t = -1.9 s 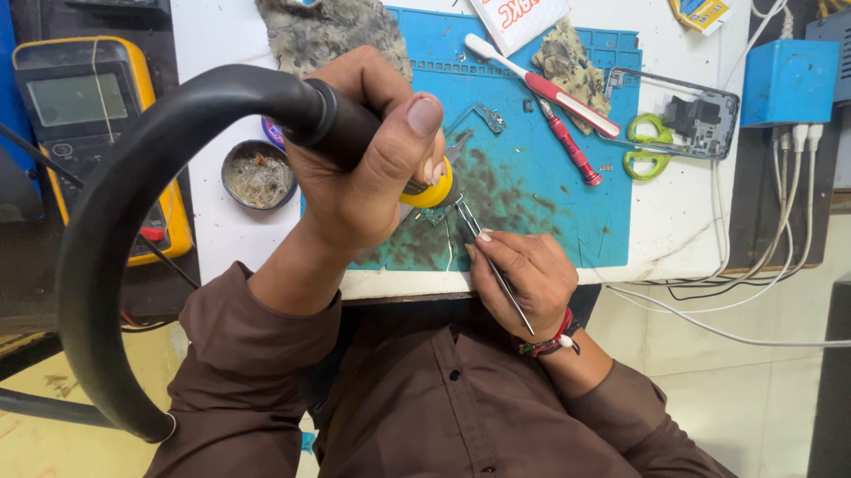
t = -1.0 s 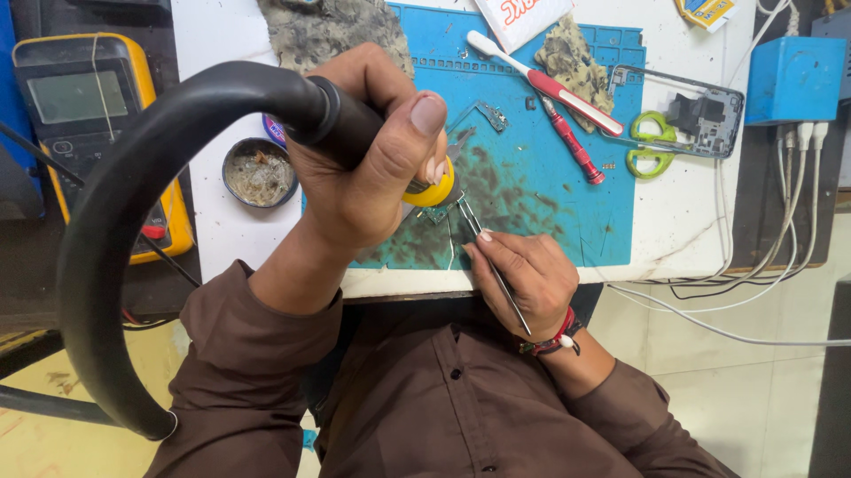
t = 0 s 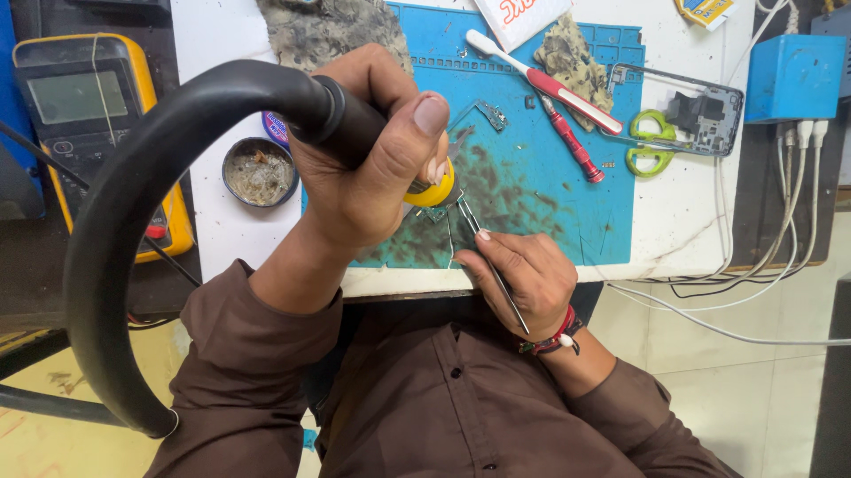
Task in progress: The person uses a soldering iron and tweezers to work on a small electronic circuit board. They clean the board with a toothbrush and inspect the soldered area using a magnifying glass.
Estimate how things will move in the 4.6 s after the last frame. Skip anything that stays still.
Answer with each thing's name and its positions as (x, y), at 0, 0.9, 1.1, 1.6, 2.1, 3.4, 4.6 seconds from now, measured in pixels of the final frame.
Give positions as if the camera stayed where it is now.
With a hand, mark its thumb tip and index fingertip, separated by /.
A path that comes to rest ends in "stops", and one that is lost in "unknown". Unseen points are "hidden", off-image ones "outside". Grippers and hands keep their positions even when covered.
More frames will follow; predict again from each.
metal tweezers: (493, 268) (494, 268) (494, 268) (519, 272) (519, 268) (496, 264) (495, 263)
right hand: (460, 259)/(479, 236) (455, 263)/(482, 237) (456, 263)/(482, 236) (479, 262)/(504, 236) (498, 252)/(503, 235) (482, 252)/(485, 235) (479, 254)/(481, 236)

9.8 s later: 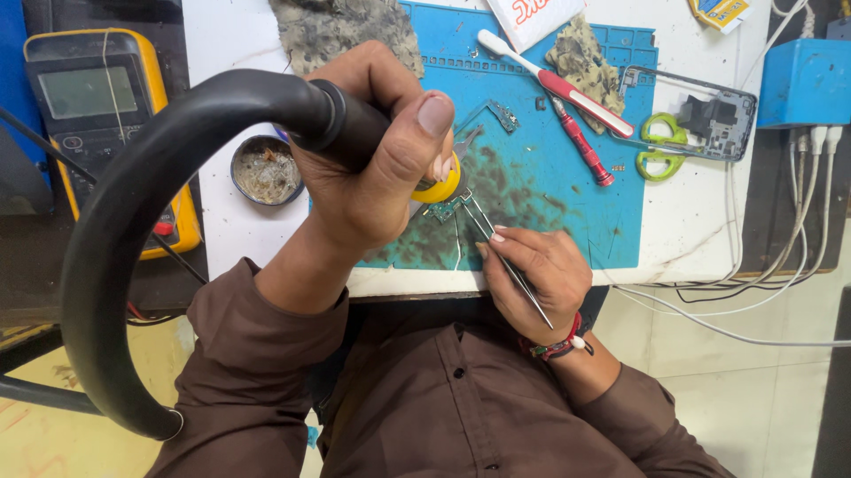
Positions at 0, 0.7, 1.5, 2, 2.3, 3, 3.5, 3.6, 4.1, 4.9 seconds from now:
black and yellow hot air gun: (376, 138) (376, 138) (370, 138) (363, 135) (360, 135) (361, 132) (359, 134) (357, 134) (344, 151) outside
metal tweezers: (509, 263) (507, 264) (505, 263) (506, 264) (504, 265) (504, 264) (504, 265) (504, 264) (515, 252) (576, 254)
small metal shield frame: (461, 195) (461, 195) (461, 195) (461, 195) (461, 195) (461, 195) (463, 189) (463, 189) (475, 177) (506, 170)
left hand: (440, 107)/(412, 136) (440, 106)/(411, 140) (436, 103)/(407, 138) (429, 99)/(400, 139) (427, 100)/(400, 130) (427, 100)/(401, 136) (424, 98)/(397, 129) (423, 100)/(398, 132) (381, 100)/(373, 132) outside/(23, 434)
right hand: (486, 248)/(497, 238) (485, 249)/(494, 239) (486, 251)/(492, 238) (490, 250)/(495, 239) (489, 253)/(489, 242) (490, 253)/(489, 242) (491, 253)/(487, 241) (491, 253)/(487, 240) (497, 240)/(498, 231) (549, 232)/(567, 221)

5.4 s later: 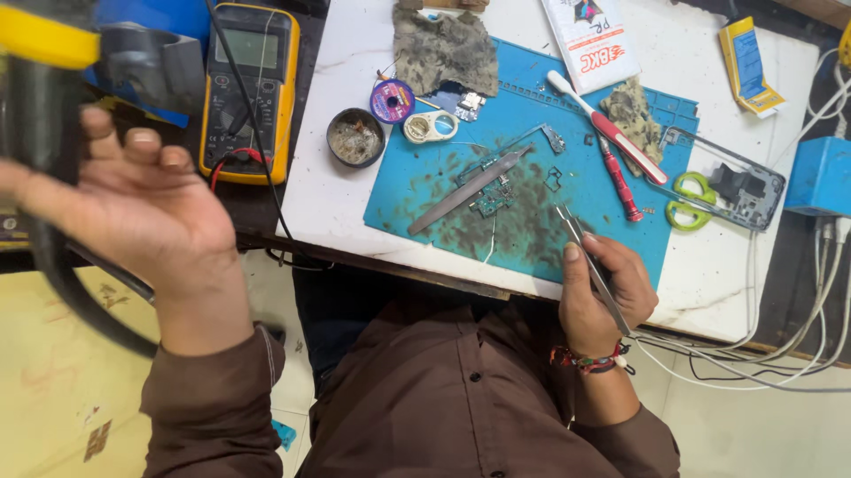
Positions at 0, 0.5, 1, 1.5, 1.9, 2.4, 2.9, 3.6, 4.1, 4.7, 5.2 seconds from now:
black and yellow hot air gun: (43, 93) (100, 126) (110, 109) (111, 78) (129, 116) (216, 150) stops
metal tweezers: (593, 270) (591, 264) (587, 264) (583, 260) (585, 261) (573, 252) stops
left hand: (3, 183)/(98, 139) (70, 187)/(140, 162) (84, 172)/(142, 141) (89, 151)/(163, 160) (92, 177)/(171, 161) (471, 224)/(453, 184) (497, 223)/(475, 177) unknown
right hand: (574, 244)/(590, 238) (566, 239)/(582, 233) (561, 239)/(578, 232) (558, 238)/(575, 232) (557, 238)/(575, 231) (547, 238)/(565, 225) (537, 239)/(552, 224) stops

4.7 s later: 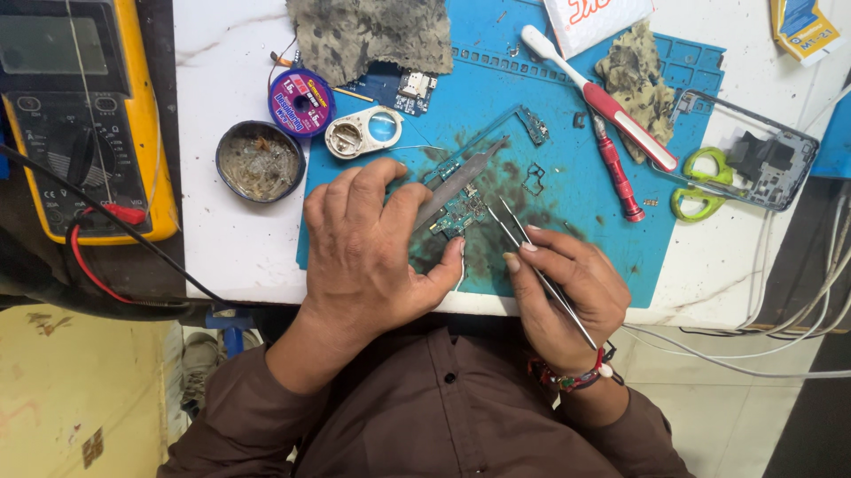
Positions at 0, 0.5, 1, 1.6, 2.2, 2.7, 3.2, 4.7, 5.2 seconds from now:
metal tweezers: (544, 275) (545, 275) (545, 279) (544, 280) (528, 289) (530, 288) (524, 284) stops
right hand: (511, 254)/(529, 246) (510, 256)/(528, 249) (513, 257)/(529, 251) (513, 257)/(529, 253) (502, 269)/(516, 262) (501, 269)/(515, 262) (498, 270)/(510, 257) (490, 273)/(501, 261) (489, 271)/(500, 258)

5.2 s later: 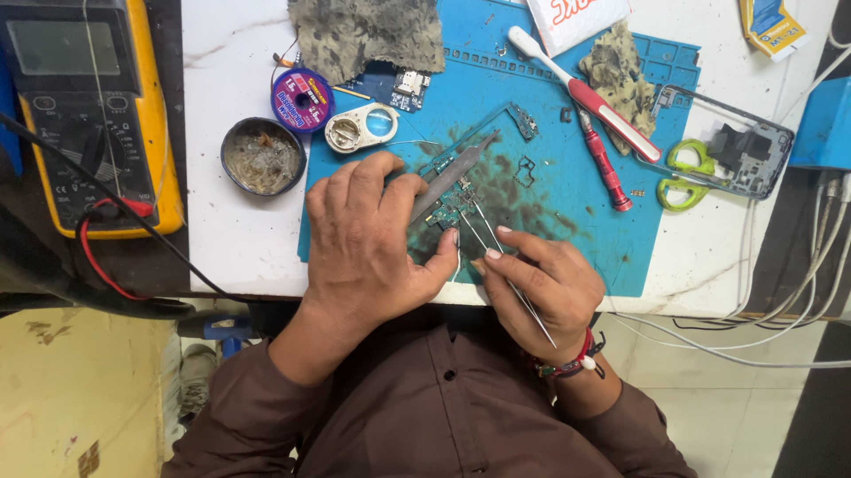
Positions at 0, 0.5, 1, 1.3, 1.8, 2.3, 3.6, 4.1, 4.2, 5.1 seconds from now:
metal tweezers: (512, 276) (504, 276) (500, 275) (498, 275) (499, 273) (496, 272) (504, 268) (534, 288) (534, 301) (679, 200)
right hand: (484, 264)/(493, 250) (482, 266)/(488, 248) (478, 268)/(482, 250) (478, 268)/(481, 249) (480, 267)/(482, 247) (474, 266)/(481, 247) (471, 270)/(490, 242) (518, 276)/(522, 261) (516, 293)/(510, 276) (647, 175)/(672, 157)

